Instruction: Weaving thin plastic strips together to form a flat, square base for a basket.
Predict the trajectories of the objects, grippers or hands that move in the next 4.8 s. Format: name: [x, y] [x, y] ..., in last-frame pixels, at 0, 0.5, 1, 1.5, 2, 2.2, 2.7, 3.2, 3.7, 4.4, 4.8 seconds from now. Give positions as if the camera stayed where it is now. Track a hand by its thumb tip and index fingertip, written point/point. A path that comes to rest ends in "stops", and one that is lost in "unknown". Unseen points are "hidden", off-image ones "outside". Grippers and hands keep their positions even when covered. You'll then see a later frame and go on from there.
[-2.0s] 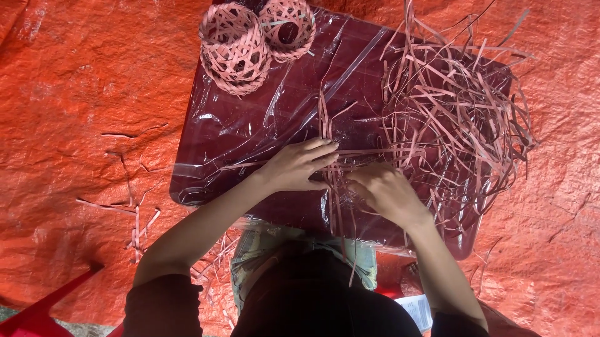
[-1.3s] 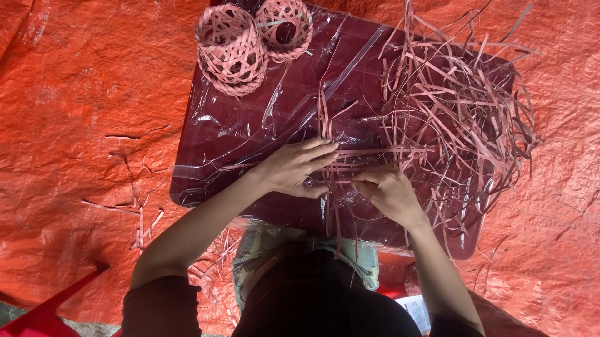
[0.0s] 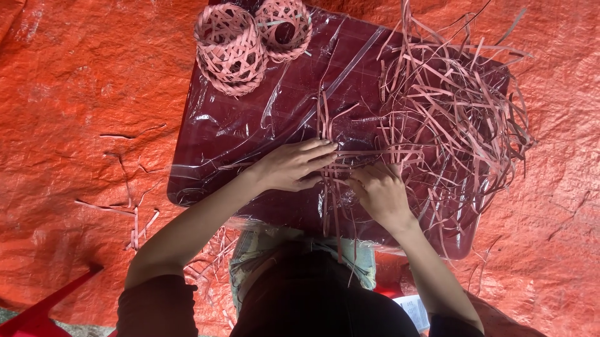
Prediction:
left hand: [319, 179]/[333, 158] [320, 177]/[331, 159] [313, 173]/[325, 158] [318, 176]/[331, 158] [319, 177]/[331, 160] [319, 175]/[331, 159] [325, 193]/[333, 161] [322, 178]/[329, 160] [313, 165]/[327, 160] [317, 171]/[323, 157] [311, 164]/[325, 159]
right hand: [348, 183]/[353, 183] [343, 180]/[348, 183] [343, 176]/[346, 180] [344, 176]/[349, 176] [339, 174]/[336, 175] [341, 174]/[337, 174] [341, 175]/[335, 175] [342, 177]/[334, 174] [346, 176]/[339, 173] [344, 171]/[341, 169] [340, 176]/[340, 172]

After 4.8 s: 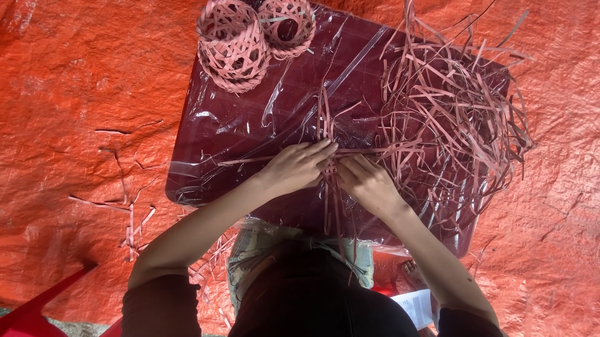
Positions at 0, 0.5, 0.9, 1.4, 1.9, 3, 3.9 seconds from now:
left hand: [311, 163]/[324, 159] [311, 162]/[325, 159] [316, 169]/[334, 144] [315, 171]/[312, 148] [312, 165]/[319, 160] [317, 175]/[313, 156] [319, 175]/[315, 158]
right hand: [340, 176]/[340, 172] [341, 174]/[343, 174] [336, 172]/[336, 163] [335, 172]/[334, 164] [337, 171]/[335, 166] [342, 174]/[336, 159] [338, 174]/[337, 160]

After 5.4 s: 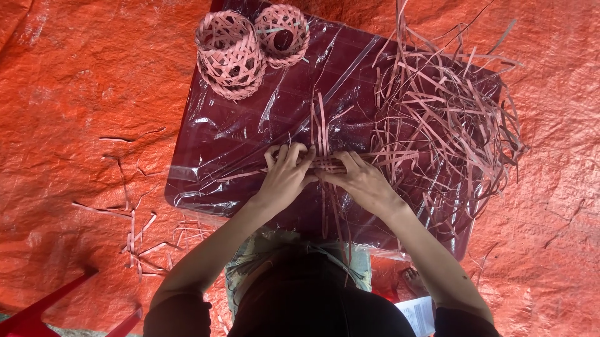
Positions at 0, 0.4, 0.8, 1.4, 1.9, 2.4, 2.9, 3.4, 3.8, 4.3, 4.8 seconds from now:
left hand: [314, 180]/[312, 151] [314, 179]/[315, 150] [314, 180]/[316, 149] [316, 181]/[315, 150] [316, 181]/[315, 150] [316, 182]/[317, 150] [320, 185]/[318, 151] [325, 184]/[320, 148] [325, 184]/[318, 152] [330, 180]/[323, 153] [329, 178]/[324, 155]
right hand: [349, 171]/[322, 176] [350, 168]/[320, 174] [341, 171]/[324, 173] [333, 178]/[329, 160] [333, 179]/[328, 161] [331, 179]/[323, 163] [332, 181]/[326, 165] [332, 180]/[325, 162] [332, 176]/[330, 156] [333, 175]/[335, 152] [335, 173]/[343, 154]

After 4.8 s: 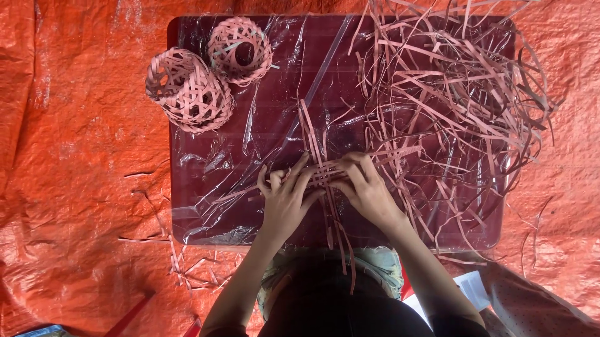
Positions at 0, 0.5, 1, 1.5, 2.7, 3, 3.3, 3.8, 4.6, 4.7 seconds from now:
left hand: [326, 190]/[314, 168] [325, 191]/[314, 171] [324, 190]/[314, 172] [325, 191]/[315, 171] [311, 192]/[311, 173] [307, 188]/[309, 172] [305, 186]/[309, 172] [306, 182]/[309, 173] stops
right hand: [331, 183]/[333, 163] [329, 183]/[330, 167] [330, 183]/[330, 161] [331, 184]/[329, 163] [334, 184]/[330, 169] [337, 181]/[327, 177] [335, 181]/[326, 176] [335, 178]/[329, 168] [338, 175]/[334, 173] [339, 175]/[334, 173]

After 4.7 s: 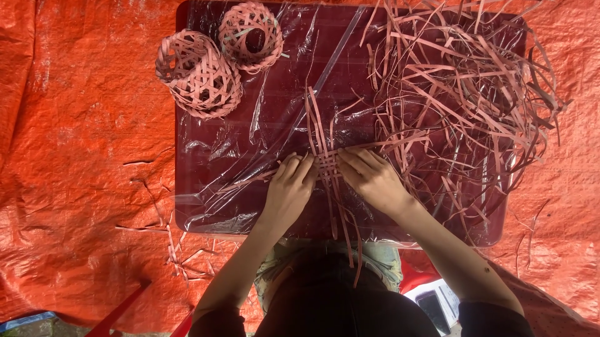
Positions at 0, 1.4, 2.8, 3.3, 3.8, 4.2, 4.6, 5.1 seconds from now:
left hand: [313, 169]/[314, 165] [315, 174]/[315, 161] stops
right hand: [346, 166]/[342, 164] [345, 170]/[341, 165] [338, 170]/[333, 154] [340, 172]/[335, 159] [339, 171]/[333, 160] [337, 174]/[338, 155] [337, 174]/[335, 152] [340, 179]/[328, 154]

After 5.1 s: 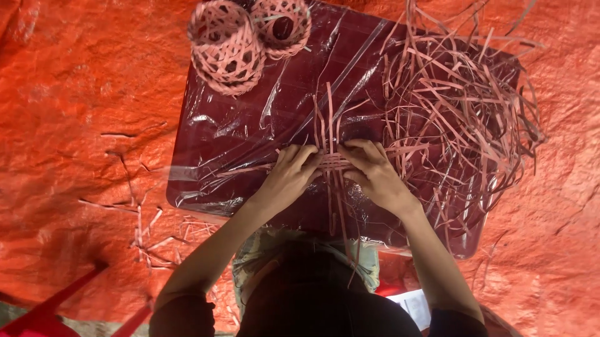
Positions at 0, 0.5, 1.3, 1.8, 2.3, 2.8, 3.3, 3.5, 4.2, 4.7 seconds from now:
right hand: [343, 176]/[336, 150] [339, 177]/[334, 151] [340, 176]/[334, 149] [325, 172]/[337, 152] [330, 169]/[337, 156] [325, 164]/[341, 164] [317, 166]/[342, 163] [317, 168]/[342, 162] [316, 165]/[342, 152] [319, 160]/[341, 151]

